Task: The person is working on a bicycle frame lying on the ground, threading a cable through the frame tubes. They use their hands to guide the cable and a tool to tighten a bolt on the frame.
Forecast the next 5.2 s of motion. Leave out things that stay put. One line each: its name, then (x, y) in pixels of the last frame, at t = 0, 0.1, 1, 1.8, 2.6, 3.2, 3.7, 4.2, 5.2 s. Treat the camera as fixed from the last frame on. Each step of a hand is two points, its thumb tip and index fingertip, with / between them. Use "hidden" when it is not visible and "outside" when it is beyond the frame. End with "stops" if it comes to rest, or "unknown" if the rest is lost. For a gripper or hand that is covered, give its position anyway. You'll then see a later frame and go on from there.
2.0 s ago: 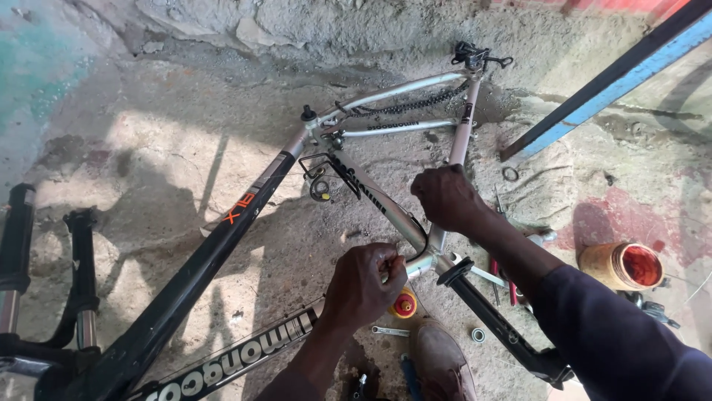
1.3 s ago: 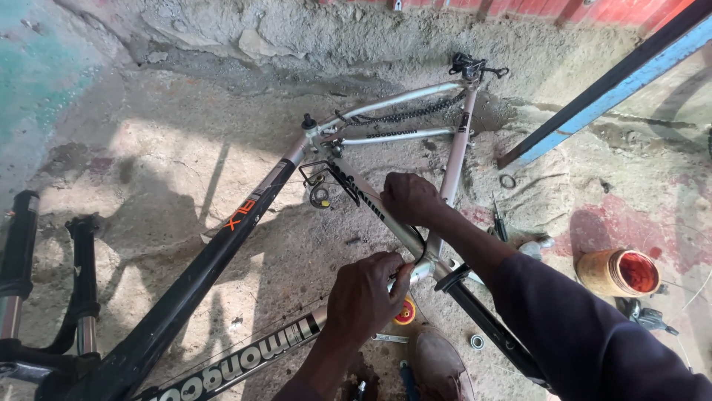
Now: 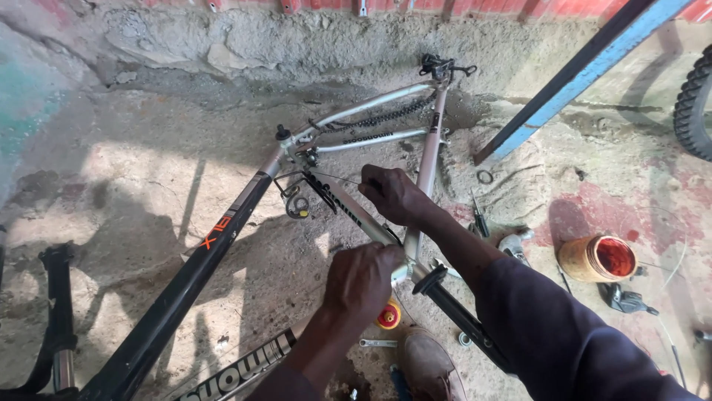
black and silver bicycle frame: (349, 207) (349, 207) (349, 207) (349, 207) (349, 207) (349, 207) (349, 207) (349, 207) (332, 207)
thin cable with black housing: (394, 234) (395, 238) (385, 234) (402, 238) (366, 267) (367, 271) (368, 270) (364, 270) (375, 269)
left hand: (389, 263)/(396, 264) (385, 262)/(391, 264) (392, 264)/(397, 269) (356, 287)/(360, 277) (352, 279)/(357, 278) (353, 283)/(356, 285) (354, 280)/(358, 282) (354, 278)/(358, 279) (359, 279)/(370, 276)
right hand: (364, 191)/(364, 193) (365, 191)/(364, 193) (336, 205)/(330, 205) (370, 180)/(379, 191) (370, 271)/(366, 265) (369, 275)/(371, 268) (370, 274)/(374, 267) (366, 273)/(368, 266) (383, 265)/(383, 254)

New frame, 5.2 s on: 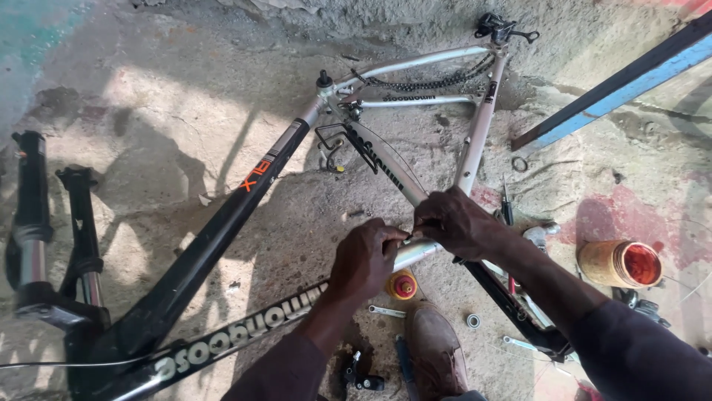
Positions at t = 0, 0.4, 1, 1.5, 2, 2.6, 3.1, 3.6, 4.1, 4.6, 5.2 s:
black and silver bicycle frame: (385, 163) (395, 160) (395, 159) (393, 155) (392, 158) (397, 165) (392, 153) (397, 162) stops
thin cable with black housing: (409, 235) (419, 228) (422, 238) (421, 229) (422, 232) (447, 213) (420, 230) (448, 208) (438, 232) (430, 230) (450, 204)
left hand: (393, 243)/(403, 241) (396, 255)/(403, 244) (404, 251)/(408, 245) (401, 245)/(412, 237) (405, 250)/(414, 234) stops
right hand: (417, 232)/(418, 221) (429, 232)/(426, 232) (422, 236)/(422, 236) (422, 229)/(423, 228) (426, 230)/(428, 227) (465, 207)/(471, 196) (412, 198)/(419, 174) (423, 268)/(427, 232) (433, 235)/(436, 238) (423, 227)/(426, 229) (440, 247)/(442, 225)

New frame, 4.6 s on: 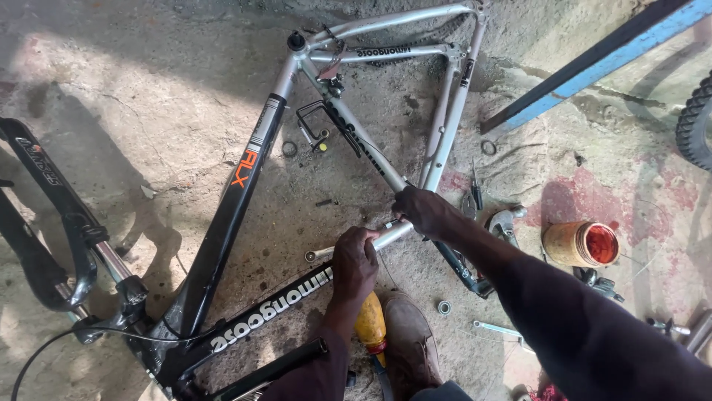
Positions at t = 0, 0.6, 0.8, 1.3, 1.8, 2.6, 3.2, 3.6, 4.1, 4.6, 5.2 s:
thin cable with black housing: (400, 217) (419, 192) (420, 199) (408, 213) (414, 198) (418, 201) (418, 204) (416, 208) (411, 207) (411, 188) (424, 197)
left hand: (371, 238)/(378, 237) (375, 242)/(383, 235) (377, 242)/(384, 236) (374, 242)/(383, 234) (374, 245)/(383, 235) (374, 244)/(383, 233) (372, 240)/(379, 229) (411, 282)/(402, 256) (388, 299)/(390, 284) (275, 378)/(275, 348) (298, 345)/(288, 325)
right hand: (392, 213)/(395, 216) (411, 236)/(413, 213) (411, 216)/(424, 189) (395, 225)/(412, 184) (416, 211)/(419, 188) (411, 211)/(417, 195) (411, 219)/(416, 190) (399, 170)/(401, 161) (378, 156)/(379, 148) (389, 143)/(381, 149) (382, 235)/(377, 228)

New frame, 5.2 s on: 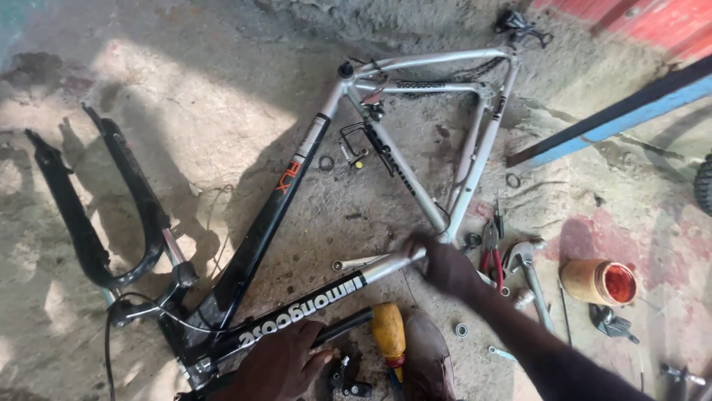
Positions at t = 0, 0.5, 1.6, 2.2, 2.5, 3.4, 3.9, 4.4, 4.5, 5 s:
black and silver bicycle frame: (400, 168) (409, 172) (393, 174) (417, 174) (416, 170) (418, 398) (342, 291) (368, 268) (367, 278) (290, 311)
yellow oil bottle with red cap: (388, 332) (400, 351) (599, 211) (616, 207) (602, 366) stops
left hand: (326, 356)/(317, 336) (330, 351)/(325, 322) (305, 347)/(311, 322) (368, 323)/(360, 310) (362, 336)/(350, 331) unknown
right hand: (413, 256)/(408, 249) (394, 345)/(374, 339) (551, 215)/(564, 224) (538, 215)/(570, 214) (482, 273)/(486, 273) (605, 293)/(606, 263) (511, 173)/(545, 178) (452, 132)/(460, 106) (408, 166)/(419, 130) (266, 327)/(305, 242)

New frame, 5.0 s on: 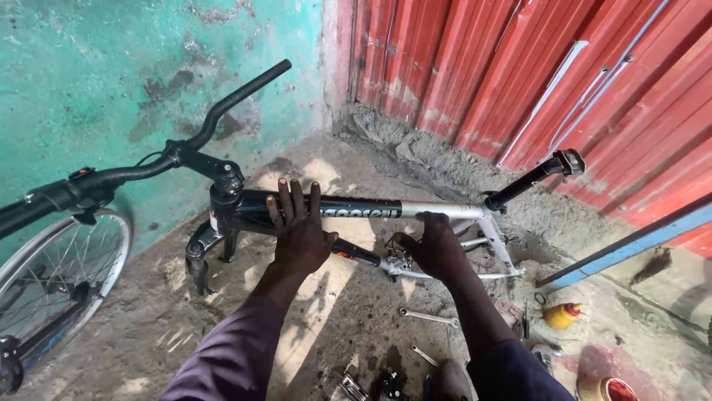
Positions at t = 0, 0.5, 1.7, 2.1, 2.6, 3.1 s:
black and silver bicycle frame: (406, 238) (402, 233) (393, 224) (388, 225) stops
left hand: (335, 235)/(313, 185) (346, 229)/(324, 187) (340, 220)/(326, 188) (341, 220)/(327, 188) (341, 219)/(326, 188) (323, 210)/(310, 174)
right hand: (398, 236)/(418, 217) (385, 232)/(411, 201) (379, 248)/(401, 206) (379, 251)/(399, 206) stops

